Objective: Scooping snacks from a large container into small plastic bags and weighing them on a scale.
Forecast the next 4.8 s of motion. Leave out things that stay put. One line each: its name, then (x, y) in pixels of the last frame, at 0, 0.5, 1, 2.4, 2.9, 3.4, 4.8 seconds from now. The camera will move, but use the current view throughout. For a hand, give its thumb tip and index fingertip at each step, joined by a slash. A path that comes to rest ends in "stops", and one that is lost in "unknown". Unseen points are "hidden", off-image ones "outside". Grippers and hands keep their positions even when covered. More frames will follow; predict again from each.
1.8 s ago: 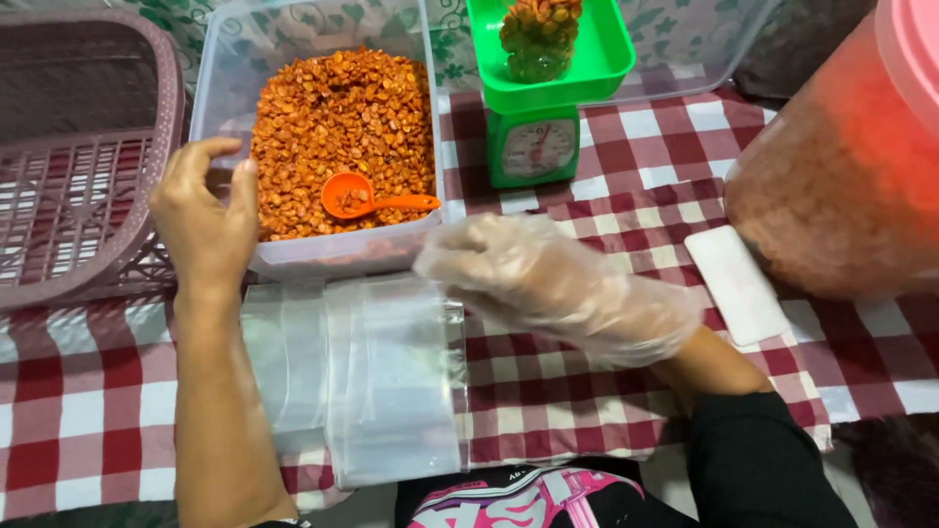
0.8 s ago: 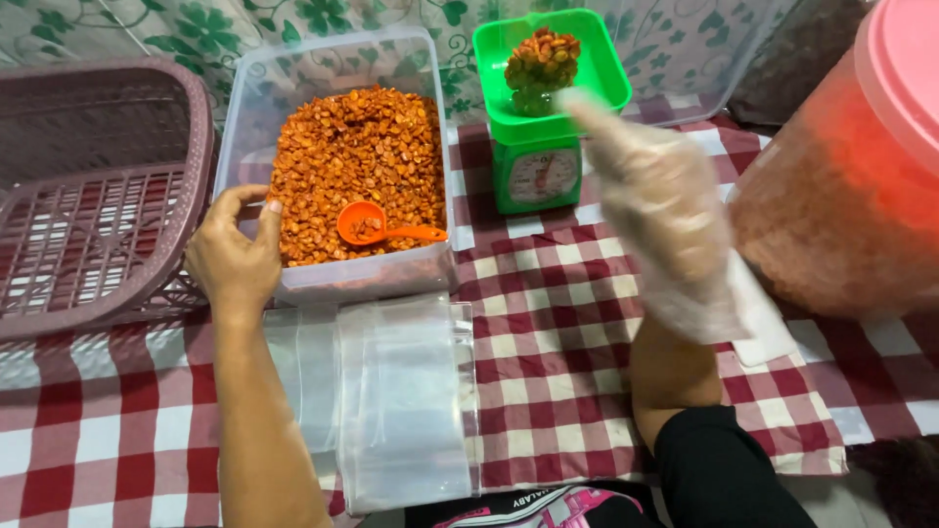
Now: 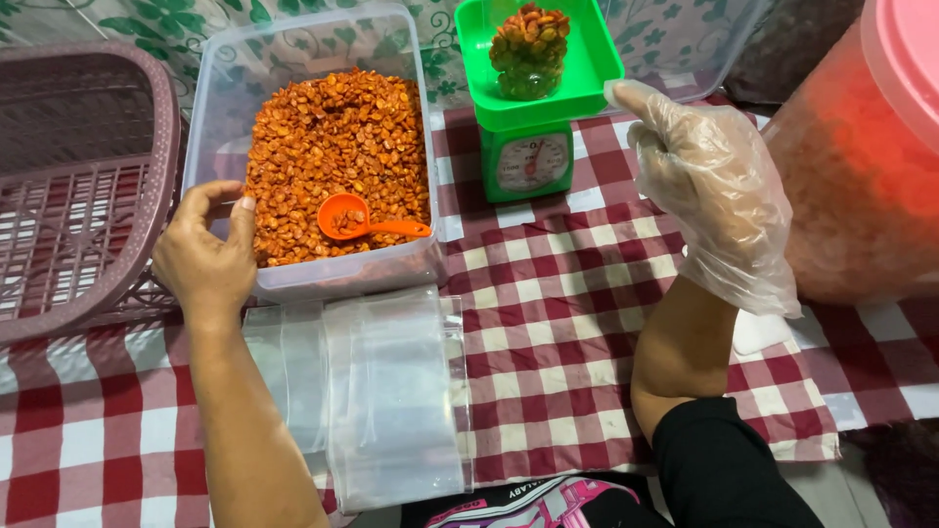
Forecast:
orange plastic ladle: (367, 224) (367, 224) (367, 224) (367, 224) (367, 224) (361, 219) (425, 152)
right hand: (650, 120)/(621, 89) (647, 118)/(624, 88) (648, 122)/(624, 87) (647, 127)/(624, 84) (434, 266)/(418, 192) (394, 216)/(363, 221) (444, 114)/(434, 110)

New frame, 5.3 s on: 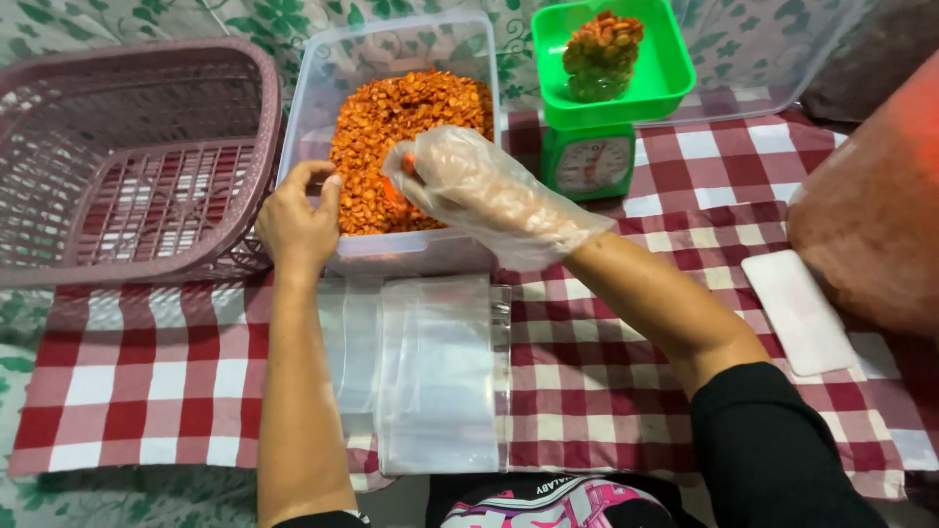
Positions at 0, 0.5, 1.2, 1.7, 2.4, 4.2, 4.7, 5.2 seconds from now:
orange plastic ladle: (396, 183) (403, 202) (439, 205) (522, 167) (691, 92) hidden hidden (919, 83)
left hand: (333, 181)/(330, 173) (329, 180)/(327, 172) (363, 129)/(351, 93) (587, 130)/(606, 79) outside outside outside unknown
right hand: (400, 175)/(404, 182) (406, 175)/(395, 184) (430, 201)/(439, 188) (441, 216)/(439, 196) (773, 62)/(775, 50) unknown

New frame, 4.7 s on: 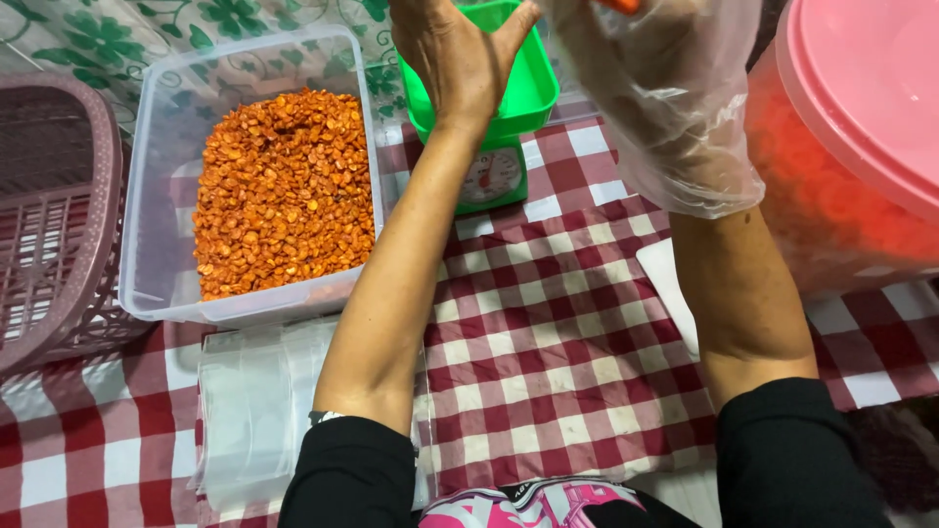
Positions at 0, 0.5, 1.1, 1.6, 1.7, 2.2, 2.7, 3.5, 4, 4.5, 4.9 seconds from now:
orange plastic ladle: hidden (758, 110) (611, 203) (641, 173) (611, 174) (443, 177) (279, 204) (292, 197) (302, 219) (322, 206) (297, 189)

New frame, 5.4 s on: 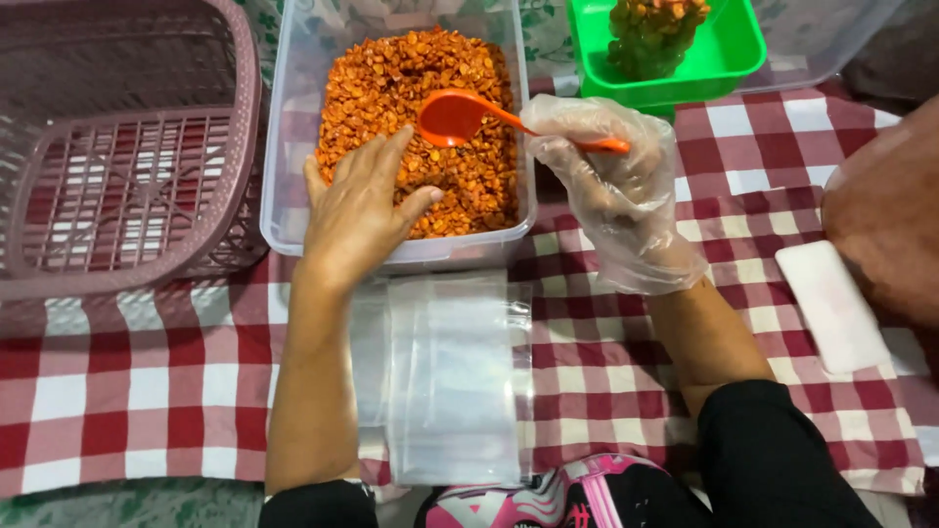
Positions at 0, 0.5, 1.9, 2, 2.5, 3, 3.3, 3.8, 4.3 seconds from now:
orange plastic ladle: (506, 119) (528, 91) (569, 25) (484, 64) (456, 153) (478, 187) (467, 188) stops
left hand: (435, 191)/(400, 130) (440, 194)/(407, 124) (491, 13)/outside (479, 7)/outside (469, 14)/outside (536, 28)/outside (707, 200)/(680, 128) (627, 142)/(601, 169) (636, 151)/(609, 181)
right hand: (533, 147)/(531, 136) (616, 112)/(629, 83) (698, 13)/outside (578, 26)/(565, 5) (510, 129)/(504, 121) (541, 186)/(534, 139) outside (685, 143)/(677, 119) (694, 143)/(693, 123)

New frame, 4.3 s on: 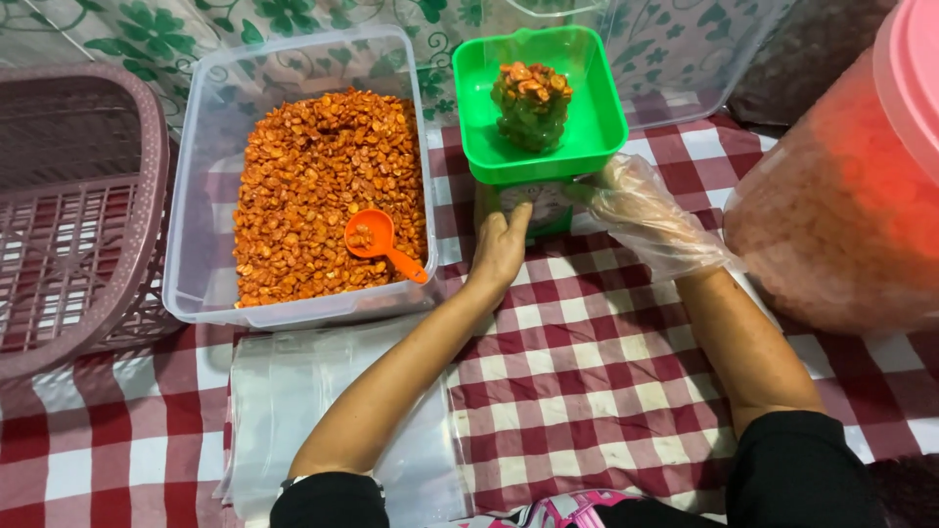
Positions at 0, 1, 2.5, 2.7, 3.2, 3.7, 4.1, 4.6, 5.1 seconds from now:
orange plastic ladle: (384, 245) (372, 245) (393, 226) (391, 218) (600, 52) outside outside outside outside
green kitchen scale: (536, 161) (488, 186) stops
left hand: (532, 206)/(520, 230) (232, 142)/(250, 170) (218, 145)/(209, 140) (180, 149)/(191, 126) (353, 137)/(252, 48) (638, 54)/outside (630, 32)/outside (586, 40)/outside (590, 41)/outside
right hand: (573, 201)/(572, 182) (400, 253)/(347, 251) (389, 214)/(373, 208) (397, 206)/(381, 198) (653, 0)/outside outside outside outside outside

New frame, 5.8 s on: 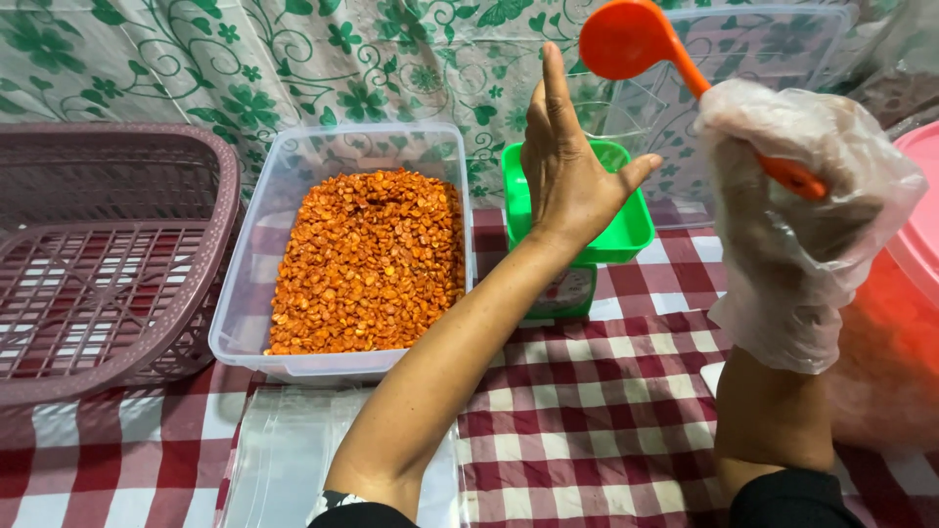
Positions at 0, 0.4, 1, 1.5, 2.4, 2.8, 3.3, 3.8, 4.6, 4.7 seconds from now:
orange plastic ladle: (694, 81) (698, 106) (407, 282) (392, 303) (430, 285) (634, 150) (729, 46) (735, 51) (536, 235) (475, 269)
left hand: (658, 159)/(548, 56) (513, 113)/(395, 27) (351, 227)/(313, 170) (357, 233)/(322, 181) (326, 206)/(308, 178) (356, 208)/(323, 172) (631, 183)/(538, 68) (626, 149)/(542, 45) (380, 211)/(308, 115) (340, 230)/(282, 150)
right hand: (703, 125)/(718, 120) (740, 181)/(761, 161) (434, 304)/(419, 293) (412, 323)/(423, 320) (465, 265)/(459, 271) (716, 115)/(704, 107) (853, 6)/(839, 20) (766, 80)/(763, 69) (550, 295)/(568, 281) (493, 323)/(494, 308)

